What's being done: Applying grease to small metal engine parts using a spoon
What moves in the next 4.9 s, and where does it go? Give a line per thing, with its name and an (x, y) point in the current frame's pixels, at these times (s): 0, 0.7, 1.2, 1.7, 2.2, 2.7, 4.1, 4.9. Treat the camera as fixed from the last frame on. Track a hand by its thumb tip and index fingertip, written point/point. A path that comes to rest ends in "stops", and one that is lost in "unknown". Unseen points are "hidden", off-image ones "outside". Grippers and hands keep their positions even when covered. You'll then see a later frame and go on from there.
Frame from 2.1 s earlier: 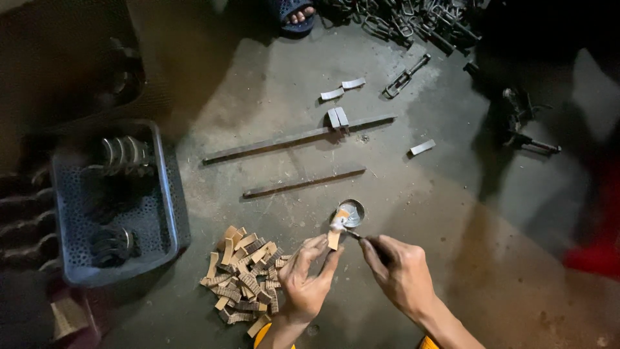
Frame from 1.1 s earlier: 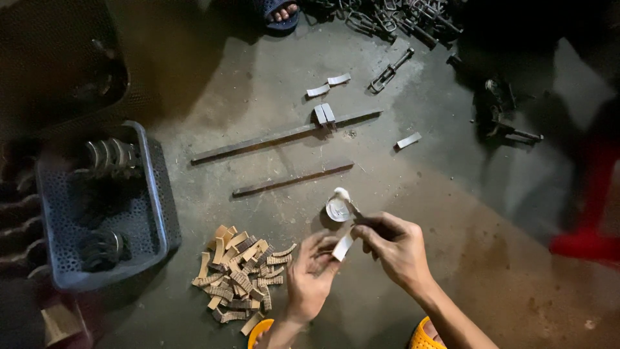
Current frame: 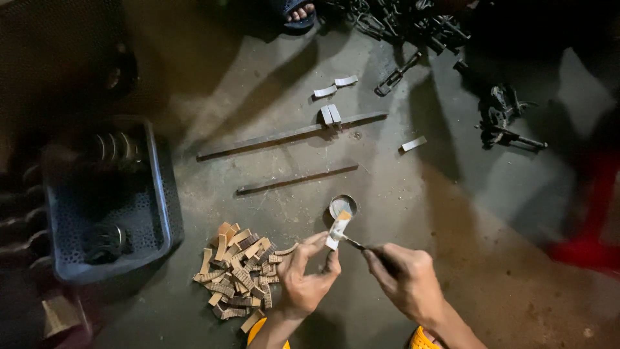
small metal spoon with dark handle: (362, 248) (377, 245) (353, 276) (363, 236) (362, 248) (360, 231) (348, 249) (343, 247)
small curved tan engine part: (338, 230) (308, 201) (318, 78) stops
small curved tan engine part: hidden hidden hidden hidden hidden (312, 231) (225, 239) (219, 239)
left hand: (337, 252)/(323, 243) (301, 221)/(293, 210) (306, 91)/(304, 87) (246, 197)/(248, 190) (224, 244)/(234, 234) (300, 240)/(298, 224) (219, 233)/(216, 227) (308, 249)/(294, 241)
right hand: (369, 257)/(367, 253) (380, 254)/(378, 247) (357, 282)/(359, 277) (364, 244)/(366, 239) (362, 255)/(364, 249) (367, 241)/(359, 247) (354, 254)/(346, 261) (350, 253)/(343, 263)

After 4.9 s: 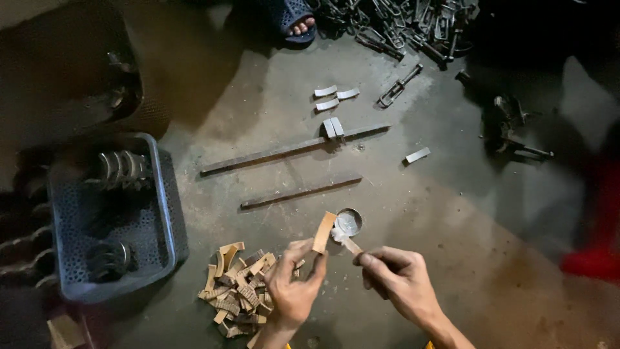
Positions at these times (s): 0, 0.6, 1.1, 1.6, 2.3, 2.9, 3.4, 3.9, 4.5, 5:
small metal spoon with dark handle: (358, 253) (358, 252) (396, 221) (363, 226) (360, 245) (371, 238) (358, 258) (361, 254) (382, 244) (345, 277)
small curved tan engine part: (324, 233) (337, 232) (341, 235) (354, 256) (340, 235) (343, 240) (349, 240) (343, 238) (333, 233) (412, 131)
left hand: (324, 255)/(311, 247) (336, 255)/(325, 253) (333, 255)/(326, 239) (345, 260)/(342, 238) (335, 259)/(325, 256) (338, 262)/(327, 259) (342, 264)/(333, 249) (338, 263)/(328, 261) (323, 256)/(316, 243) (396, 146)/(396, 139)
right hand: (366, 259)/(358, 268) (365, 260)/(362, 256) (396, 234)/(391, 235) (363, 246)/(359, 237) (365, 250)/(360, 255) (374, 245)/(373, 246) (364, 261)/(360, 270) (365, 263)/(364, 264) (382, 253)/(380, 250) (345, 283)/(347, 275)

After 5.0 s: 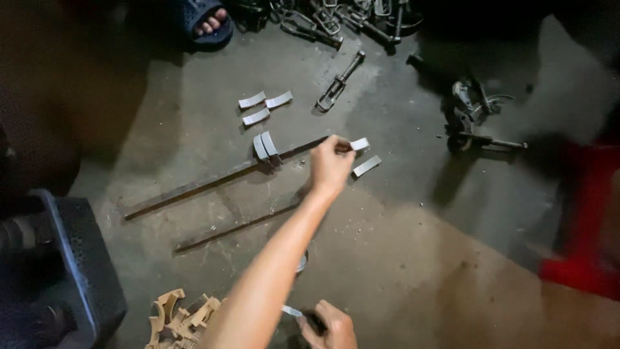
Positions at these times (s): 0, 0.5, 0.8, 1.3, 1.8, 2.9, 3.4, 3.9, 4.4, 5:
small metal spoon with dark handle: (304, 317) (323, 294) (322, 304) (325, 314) (291, 318) (328, 287) (272, 316) (301, 280) (300, 308) (308, 298)
small curved tan engine part: (357, 145) (370, 147) stops
small curved tan engine part: hidden hidden hidden (181, 321) (199, 347) (248, 346) outside (273, 338) (247, 333) (259, 330)
left hand: (349, 156)/(347, 148) (212, 235)/(214, 226) (197, 315)/(199, 298) (192, 326)/(186, 312) (229, 347)/(203, 342) (264, 348)/(246, 342) (270, 330)/(276, 314) (278, 342)/(263, 331) (264, 338)/(243, 332) (274, 337)/(253, 336)
right hand: (305, 324)/(306, 315) (326, 306)/(330, 298) (324, 315)/(330, 310) (326, 326)/(333, 318) (297, 329)/(293, 336) (328, 303)/(329, 305) (280, 339)/(273, 323) (305, 298)/(302, 298) (306, 319)/(304, 324) (316, 312)/(316, 310)

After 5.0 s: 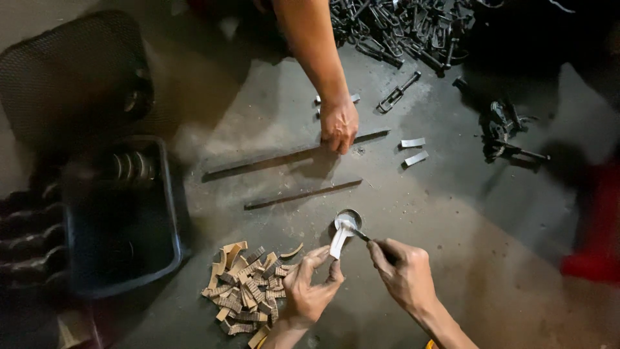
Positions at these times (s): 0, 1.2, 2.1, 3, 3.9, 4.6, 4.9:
small metal spoon with dark handle: (366, 238) (347, 296) (371, 263) (363, 221) (369, 238) (393, 218) (349, 229)
small curved tan engine part: (340, 240) (434, 109) (420, 130) stops
small curved tan engine part: hidden hidden (265, 269) (349, 248) (336, 229) (341, 242) (348, 262)
left hand: (338, 265)/(325, 257) (394, 136)/(390, 126) (265, 272)/(264, 267) (351, 272)/(339, 254) (337, 251)/(326, 245) (331, 247)/(333, 228) (342, 247)/(352, 234)
right hand: (372, 249)/(371, 250) (355, 305)/(356, 303) (372, 271)/(376, 269) (359, 240)/(357, 235) (376, 249)/(374, 249) (391, 234)/(387, 228) (357, 245)/(350, 237)

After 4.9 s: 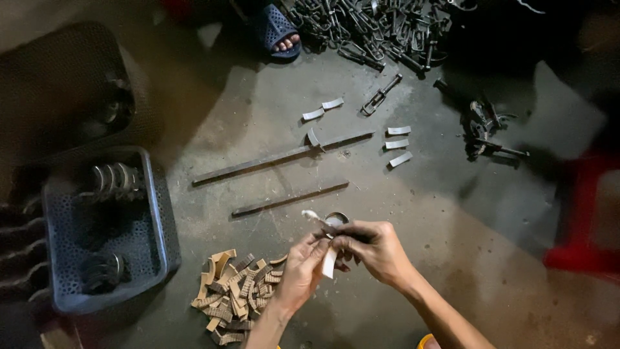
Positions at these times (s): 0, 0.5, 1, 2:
small metal spoon with dark handle: (330, 227) (353, 209) (346, 235) (355, 297)
small curved tan engine part: (330, 260) (335, 231) (320, 227) (252, 179)
left hand: (325, 245)/(334, 231) (328, 252)/(320, 239) (319, 248)/(307, 240) (250, 196)/(244, 187)
right hand: (338, 243)/(332, 234) (355, 219)/(351, 224) (351, 241)/(347, 248) (360, 306)/(359, 302)

